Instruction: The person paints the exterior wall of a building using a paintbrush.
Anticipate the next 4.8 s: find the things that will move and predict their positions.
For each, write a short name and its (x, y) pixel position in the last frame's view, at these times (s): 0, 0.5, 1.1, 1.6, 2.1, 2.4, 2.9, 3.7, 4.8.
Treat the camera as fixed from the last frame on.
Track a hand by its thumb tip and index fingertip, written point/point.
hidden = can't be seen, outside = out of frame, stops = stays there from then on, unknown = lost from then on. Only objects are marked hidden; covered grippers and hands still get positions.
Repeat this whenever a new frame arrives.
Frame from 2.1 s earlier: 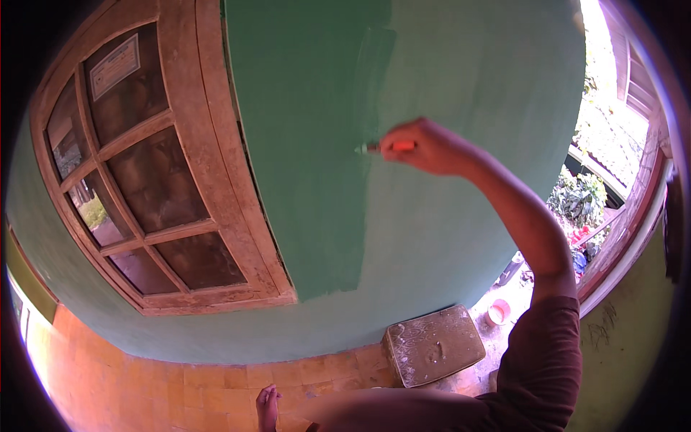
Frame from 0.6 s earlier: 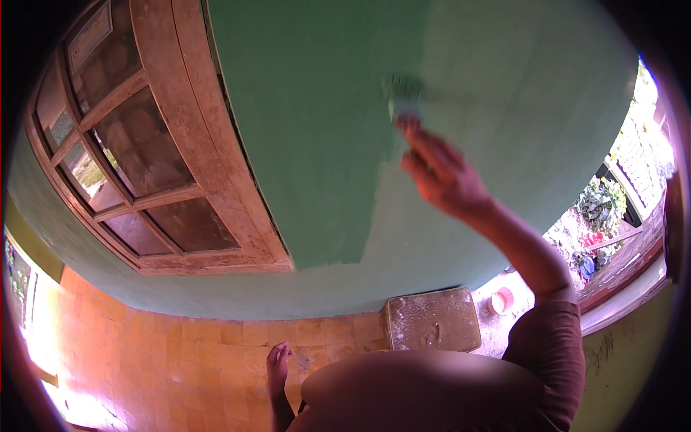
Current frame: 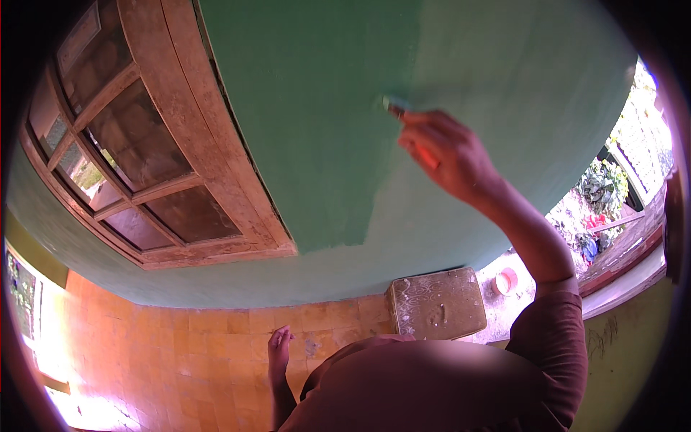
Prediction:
paintbrush with orange handle: (404, 120) (375, 216) (425, 99) (379, 234) (394, 207) (409, 162) (378, 256) (354, 264) (379, 272)
left hand: (288, 330)/(291, 326) (286, 333)/(289, 328) (285, 331)/(287, 326) (288, 332)/(290, 327) (291, 332)/(292, 327) (294, 330)/(296, 325) (291, 331)/(293, 325) (269, 280)/(270, 273) (235, 172)/(211, 152)
right hand: (414, 148)/(414, 140) (382, 239)/(379, 234) (429, 148)/(426, 142) (386, 258)/(379, 250) (403, 224)/(394, 217) (416, 201)/(410, 191) (377, 277)/(371, 271) (352, 285)/(347, 280) (374, 285)/(371, 283)

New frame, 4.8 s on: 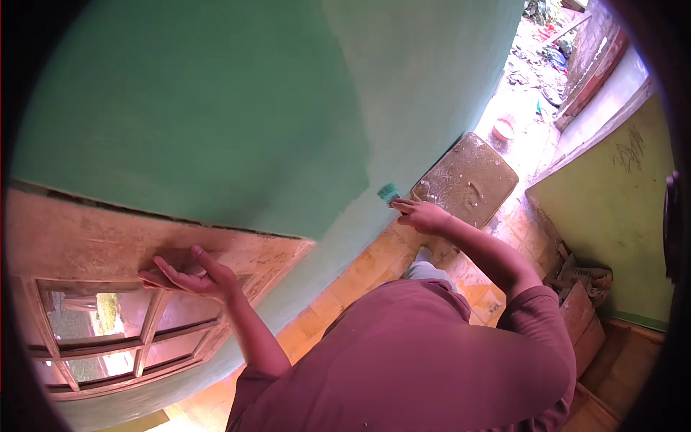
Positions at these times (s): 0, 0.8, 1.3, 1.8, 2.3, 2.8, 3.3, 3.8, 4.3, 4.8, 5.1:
paintbrush with orange handle: (401, 204) (376, 179) (382, 165) (353, 84) (404, 191) hidden hidden outside hidden hidden hidden
left hand: (192, 249)/(153, 259) (181, 262)/(149, 258) (182, 264)/(149, 264) (180, 267)/(151, 270) (180, 266)/(151, 270) (185, 268)/(158, 272) (188, 261)/(161, 265) (189, 262)/(162, 265) (190, 262)/(163, 265) (192, 263)/(166, 267) (191, 265)/(167, 269)
right hand: (405, 219)/(401, 219) (399, 209)/(393, 206) (408, 194)/(401, 191) (394, 137)/(393, 132) (421, 204)/(409, 207) outside unknown

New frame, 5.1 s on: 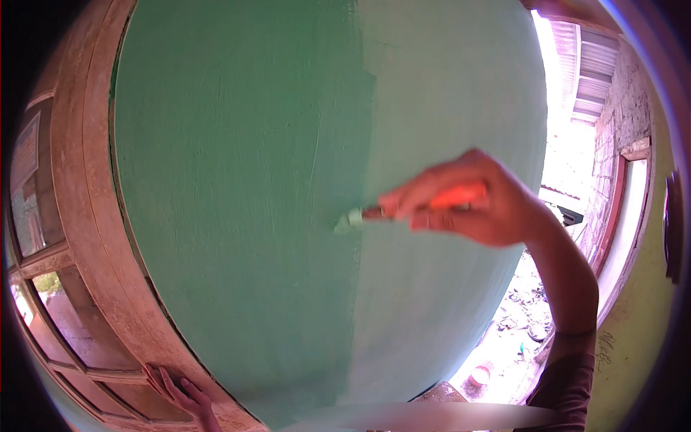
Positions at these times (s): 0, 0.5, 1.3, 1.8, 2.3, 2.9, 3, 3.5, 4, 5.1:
paintbrush with orange handle: (387, 211) (403, 340) (406, 409) (410, 431) outside hidden hidden hidden hidden hidden
left hand: (178, 381)/(159, 366) (177, 380)/(158, 366) (177, 379)/(157, 365) (182, 374)/(162, 359) (236, 425)/(203, 396) outside outside unknown
right hand: (419, 219)/(407, 213) (417, 25)/(411, 23) (412, 403)/(411, 402) (435, 431)/(427, 430) outside unknown

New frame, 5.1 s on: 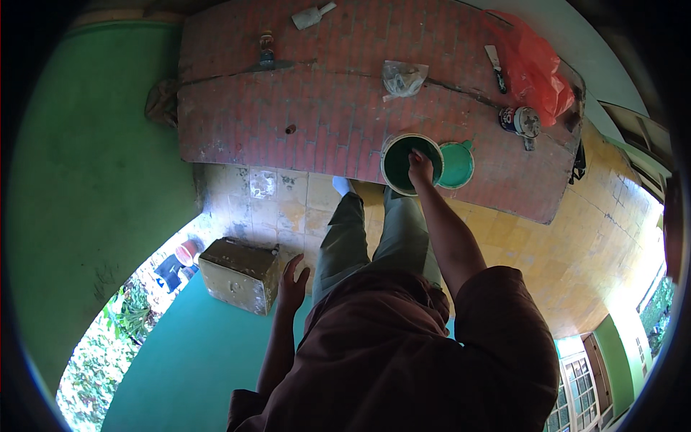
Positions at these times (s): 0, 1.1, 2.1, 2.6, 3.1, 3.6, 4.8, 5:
paintbrush with orange handle: (413, 159) (429, 179) (440, 170) (465, 206) (438, 247) (478, 185) (490, 175) (457, 199)
left hand: (307, 270)/(302, 257) (296, 263)/(290, 249) (331, 275)/(321, 261) (319, 293)/(316, 287) (320, 311)/(319, 305) (336, 324)/(333, 318) (372, 332)/(367, 324) (367, 321)/(363, 314)
right hand: (410, 153)/(413, 149) (455, 190)/(445, 183) (465, 178)/(456, 174) (493, 212)/(481, 212) (495, 275)/(473, 272) (499, 187)/(494, 179) (521, 169)/(509, 170) (497, 187)/(481, 195)

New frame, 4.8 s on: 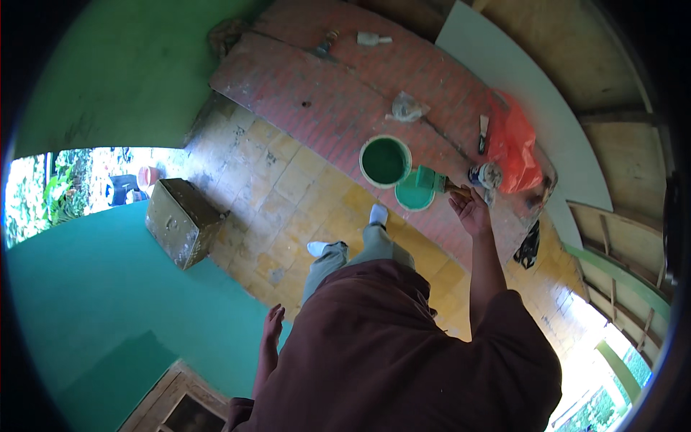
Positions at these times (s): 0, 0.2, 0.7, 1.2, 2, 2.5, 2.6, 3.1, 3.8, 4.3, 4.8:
paintbrush with orange handle: (446, 186) (416, 156) (175, 205) (119, 247) (44, 348) hidden hidden hidden hidden hidden (92, 350)
left hand: (283, 307)/(280, 301) (281, 298)/(280, 294) (269, 321)/(269, 319) (259, 326)/(261, 326) outside outside stops
right hand: (473, 188)/(463, 186) (449, 154)/(435, 154) (186, 180)/(174, 195) (117, 227)/(114, 235) unknown

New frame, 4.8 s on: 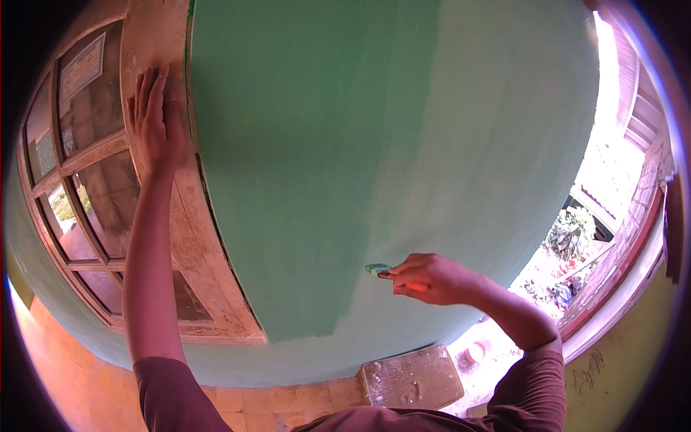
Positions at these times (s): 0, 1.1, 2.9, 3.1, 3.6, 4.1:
paintbrush with orange handle: (391, 276) (367, 322) (354, 335) (367, 306) (484, 2) (424, 125)
right hand: (403, 286)/(401, 282) (369, 341)/(369, 338) (361, 351)/(359, 349) (377, 323)/(375, 321) (499, 17)/(490, 3) (445, 140)/(440, 132)

